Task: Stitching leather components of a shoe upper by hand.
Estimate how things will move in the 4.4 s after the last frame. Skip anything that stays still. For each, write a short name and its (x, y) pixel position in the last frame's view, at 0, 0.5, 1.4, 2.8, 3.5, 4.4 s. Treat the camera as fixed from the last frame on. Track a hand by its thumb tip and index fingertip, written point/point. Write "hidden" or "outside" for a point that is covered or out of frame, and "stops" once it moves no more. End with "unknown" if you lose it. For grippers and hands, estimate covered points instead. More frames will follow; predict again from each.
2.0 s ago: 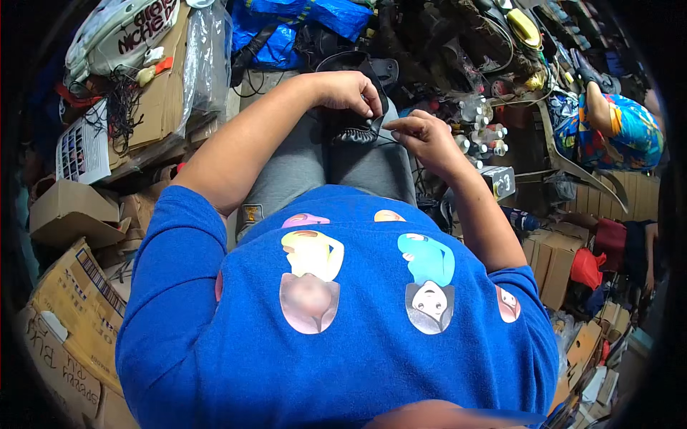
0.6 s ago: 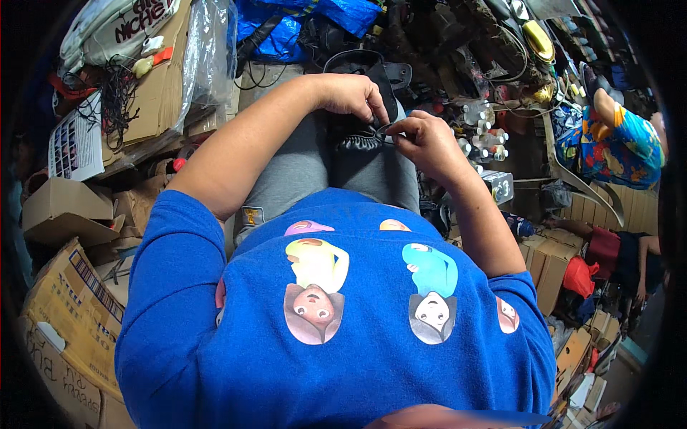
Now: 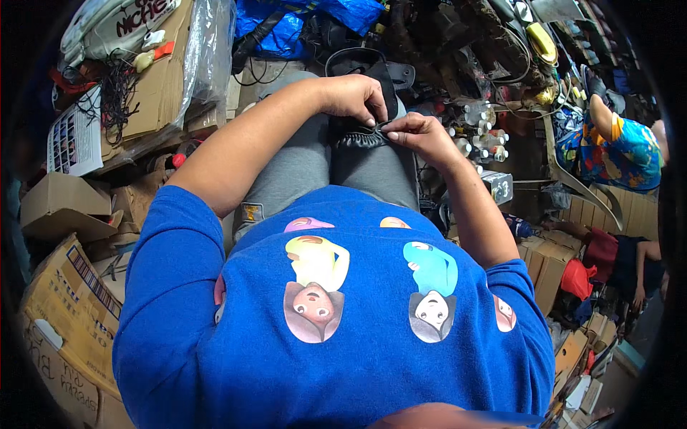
left hand: (368, 128)/(383, 122) (367, 127)/(382, 120) (362, 100)/(381, 92) (349, 126)/(358, 124) (354, 134)/(356, 122) (358, 129)/(362, 126)
right hand: (389, 139)/(383, 131) (397, 139)/(386, 127) (389, 137)/(382, 127) (393, 143)/(380, 131) (383, 139)/(378, 129) (416, 130)/(417, 126)

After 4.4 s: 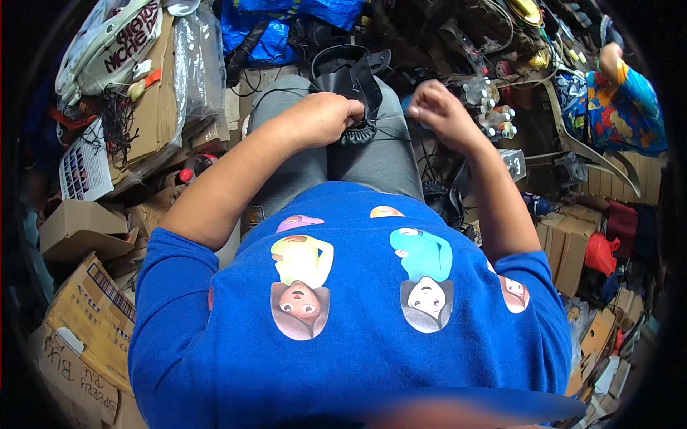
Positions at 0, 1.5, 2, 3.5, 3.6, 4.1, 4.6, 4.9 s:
black thread with needles: (371, 121) (353, 114) (379, 112) (367, 118) (366, 118) (371, 119) stops
left hand: (351, 123)/(354, 119) (162, 129)/(158, 123) (339, 114)/(354, 93) (356, 119)/(367, 111) (356, 117)/(366, 109) (308, 126)/(307, 117) (286, 114)/(278, 114) (268, 37)/(270, 68)
right hand: (409, 116)/(411, 112) (470, 142)/(466, 136) (408, 114)/(404, 106) (386, 123)/(377, 122) (385, 125)/(378, 121) (452, 112)/(435, 112) (438, 145)/(444, 149) (440, 151)/(450, 161)

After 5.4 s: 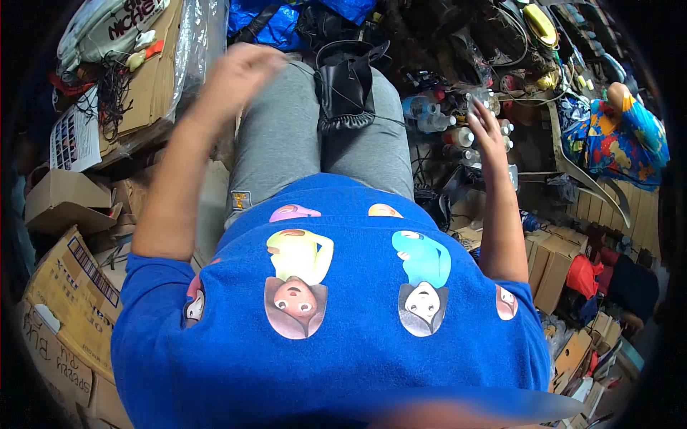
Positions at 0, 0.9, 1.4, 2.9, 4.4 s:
black leather shoe upper: (346, 88) (344, 96) (342, 100) (352, 102) (349, 88)
black thread with needles: (363, 112) (368, 123) (380, 125) (374, 116) (360, 113)
left hand: (271, 65)/(275, 60) (364, 104)/(363, 94) (359, 102)/(358, 94) (351, 100)/(368, 96) (328, 112)/(340, 105)
right hand: (472, 117)/(465, 103) (371, 129)/(382, 131) (405, 130)/(412, 134) (384, 120)/(380, 113) (396, 133)/(374, 117)

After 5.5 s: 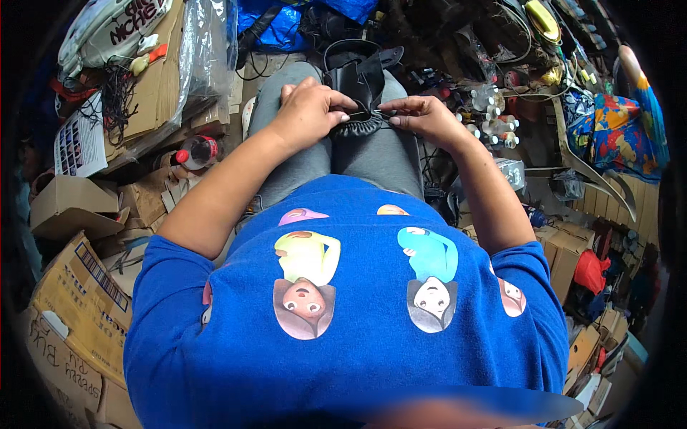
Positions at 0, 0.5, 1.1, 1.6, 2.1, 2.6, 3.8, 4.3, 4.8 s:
black thread with needles: (369, 114) (372, 113) (379, 112) (372, 105) (382, 106) (362, 107) (377, 111) (355, 112) (351, 116)
left hand: (344, 118)/(352, 109) (363, 117)/(357, 112) (352, 110)/(357, 108) (346, 113)/(353, 109) (332, 85)/(330, 87) (108, 121)/(106, 117) (360, 111)/(375, 107) (317, 49)/(327, 41) (311, 89)/(315, 71)
right hand: (391, 124)/(380, 110) (380, 113)/(381, 110) (418, 116)/(416, 115) (393, 114)/(393, 109) (424, 60)/(413, 65) (503, 157)/(500, 148) (390, 121)/(386, 112) (391, 115)/(383, 113) (385, 117)/(385, 114)

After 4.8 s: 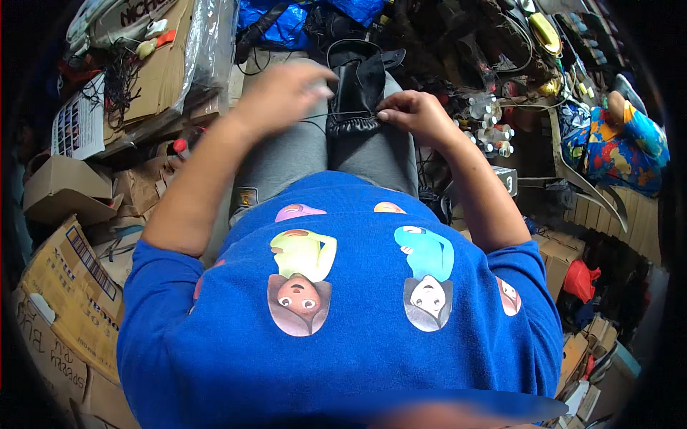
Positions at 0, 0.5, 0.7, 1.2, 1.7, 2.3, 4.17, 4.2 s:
black thread with needles: (352, 114) (380, 110) (369, 112) (371, 110) (340, 109) (326, 100) (394, 130) (392, 133)
left hand: (315, 85)/(320, 68) (284, 27)/(295, 57) (258, 33)/(250, 64) (353, 136)/(354, 111) (344, 145)/(351, 126) outside (385, 106)/(390, 87) (384, 107)/(388, 88)
right hand: (385, 117)/(386, 115) (457, 128)/(451, 129) (438, 148)/(450, 156) (399, 91)/(399, 71) (373, 110)/(387, 112) (365, 122)/(382, 124) (412, 143)/(422, 151) (410, 143)/(419, 148)

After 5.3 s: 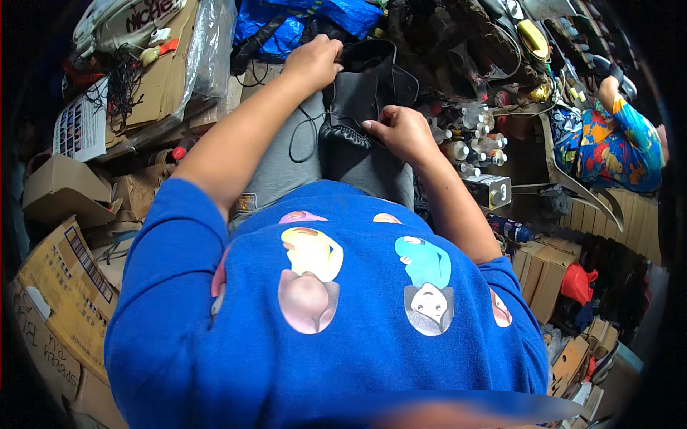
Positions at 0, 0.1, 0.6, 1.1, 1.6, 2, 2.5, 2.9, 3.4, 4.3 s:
black thread with needles: (334, 116) (339, 119) (368, 129) (379, 131) (373, 124) (372, 125) (374, 124) (371, 122) (358, 126) (363, 126)
left hand: (338, 70)/(330, 60) (356, 95)/(348, 84) (370, 112)/(375, 102) (369, 114)/(372, 108) (363, 114)/(376, 114) (360, 114)/(376, 115) (366, 118)/(380, 116) (360, 120)/(377, 113) (321, 121)/(338, 116) (334, 124)/(349, 119)
right hand: (368, 128)/(385, 129) (368, 125)/(384, 125) (377, 132)/(393, 136) (402, 140)/(396, 132) (395, 136)/(386, 126) (395, 135)/(386, 124) (391, 132)/(383, 123) (382, 128)/(379, 122) (391, 145)/(379, 130) (397, 134)/(379, 125)

